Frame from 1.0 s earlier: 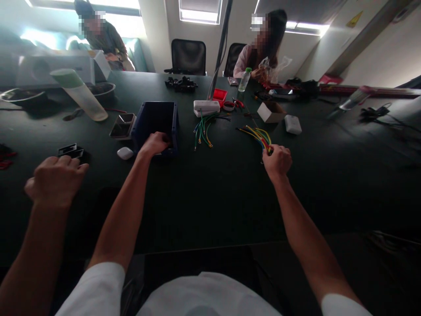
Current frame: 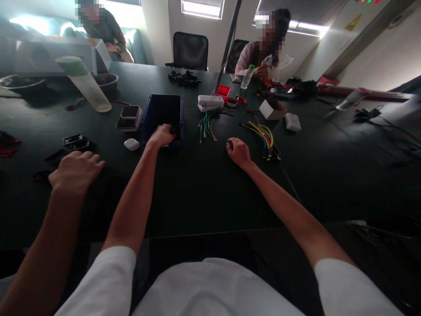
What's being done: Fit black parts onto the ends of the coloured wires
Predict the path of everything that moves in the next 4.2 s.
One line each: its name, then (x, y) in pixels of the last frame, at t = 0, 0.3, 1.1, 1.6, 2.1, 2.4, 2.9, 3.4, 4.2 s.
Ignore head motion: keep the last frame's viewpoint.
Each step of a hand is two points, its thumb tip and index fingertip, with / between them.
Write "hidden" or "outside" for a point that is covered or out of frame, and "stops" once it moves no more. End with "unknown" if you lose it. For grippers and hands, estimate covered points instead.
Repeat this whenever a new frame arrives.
right hand: (228, 145)/(227, 142) (221, 139)/(221, 140) (211, 134)/(215, 136) (212, 134)/(215, 136) (212, 134)/(215, 136) (212, 134)/(215, 136) (213, 134)/(215, 136) (213, 134)/(215, 131) (219, 128)/(219, 132)

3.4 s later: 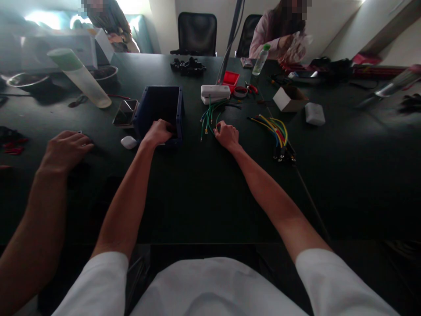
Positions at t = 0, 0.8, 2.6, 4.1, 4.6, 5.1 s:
yellow wire with ring terminal: (217, 116) (222, 114) (231, 135) (236, 137) stops
left hand: (174, 136)/(177, 132) (173, 137)/(177, 133) (168, 134)/(173, 129) (170, 126)/(167, 120) (162, 132)/(158, 120) (164, 136)/(162, 127)
right hand: (216, 130)/(218, 126) (222, 123)/(223, 127) (229, 148)/(230, 153) (231, 153)/(233, 150) (229, 154)/(233, 152) (228, 155)/(232, 153)

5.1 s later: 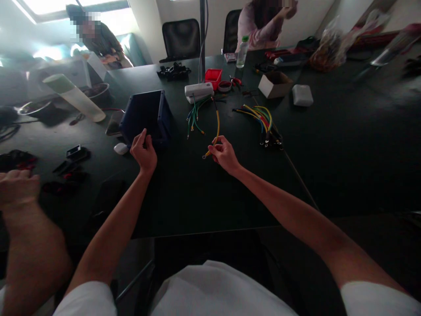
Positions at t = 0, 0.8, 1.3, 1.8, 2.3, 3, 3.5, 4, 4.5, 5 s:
yellow wire with ring terminal: (218, 128) (222, 128) (227, 128) (230, 127) (234, 126) (233, 127) (231, 127) (230, 129) stops
small black sleeve: hidden hidden hidden (161, 141) (170, 144) (177, 150) (183, 154) (185, 154) (187, 157) (192, 160)
left hand: (149, 137)/(146, 129) (161, 139)/(160, 133) (163, 140)/(161, 134) (164, 142)/(163, 135) (174, 146)/(174, 139) (181, 151)/(182, 144) (186, 155)/(187, 149) (188, 157)/(189, 151) (190, 161)/(191, 153) (193, 163)/(194, 159)
right hand: (208, 147)/(213, 144) (210, 145)/(216, 143) (215, 142)/(221, 141) (217, 141)/(223, 141) (217, 140)/(222, 141) (215, 141)/(221, 142) (212, 144)/(219, 144) (211, 146)/(217, 146) (210, 148)/(216, 147) (209, 150)/(215, 149)

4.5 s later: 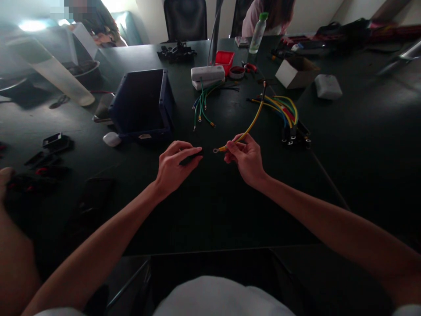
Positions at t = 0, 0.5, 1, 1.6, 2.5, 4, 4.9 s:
yellow wire with ring terminal: (254, 120) (254, 122) (251, 123) (250, 124) (250, 125) stops
small black sleeve: (197, 154) (202, 157) (205, 158) stops
left hand: (200, 158)/(202, 148) (203, 161)/(206, 156) (204, 162)/(207, 160) (204, 162)/(207, 160) (205, 163)/(207, 160) stops
right hand: (227, 143)/(233, 142) (226, 145)/(232, 144) (224, 148)/(230, 147) (223, 149)/(229, 147) (222, 150)/(228, 149) (219, 154)/(226, 151) (218, 155)/(225, 152)

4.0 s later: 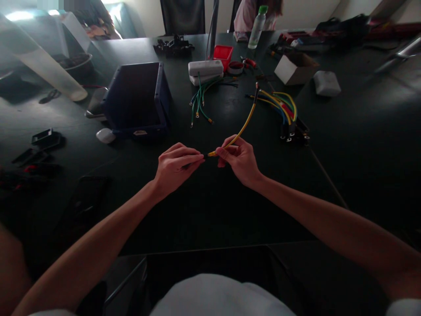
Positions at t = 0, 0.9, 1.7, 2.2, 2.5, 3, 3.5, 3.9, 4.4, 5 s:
right hand: (217, 150)/(224, 147) (216, 151)/(223, 148) (215, 153)/(221, 149) (214, 154)/(221, 150) (214, 154)/(220, 151) (214, 155)/(220, 151) (213, 156)/(220, 151) (213, 157)/(219, 152) stops

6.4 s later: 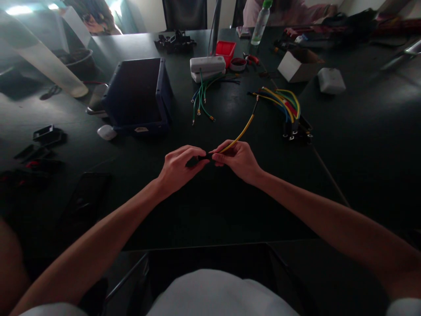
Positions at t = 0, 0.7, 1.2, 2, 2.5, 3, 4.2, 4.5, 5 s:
yellow wire with ring terminal: (245, 128) (245, 126) (245, 126) (245, 126) (237, 120) (226, 117) (234, 107) (241, 100) (245, 98)
small black sleeve: (209, 155) (209, 157) (209, 158) (209, 158) (211, 156) (212, 154) (226, 143) (232, 138) (238, 135)
left hand: (207, 162)/(207, 156) (207, 162)/(206, 157) (207, 163)/(206, 157) (209, 163)/(207, 157) (207, 160)/(209, 158) (208, 160)/(208, 155) (157, 130)/(157, 124) (147, 124)/(153, 120) (147, 108)/(149, 103)
right hand: (212, 158)/(213, 154) (212, 155)/(216, 153) (211, 155)/(215, 154) (210, 158)/(215, 151) (213, 153)/(219, 129) (214, 148)/(223, 126) (227, 135)/(232, 109) (235, 129)/(240, 102) (242, 125)/(244, 99)

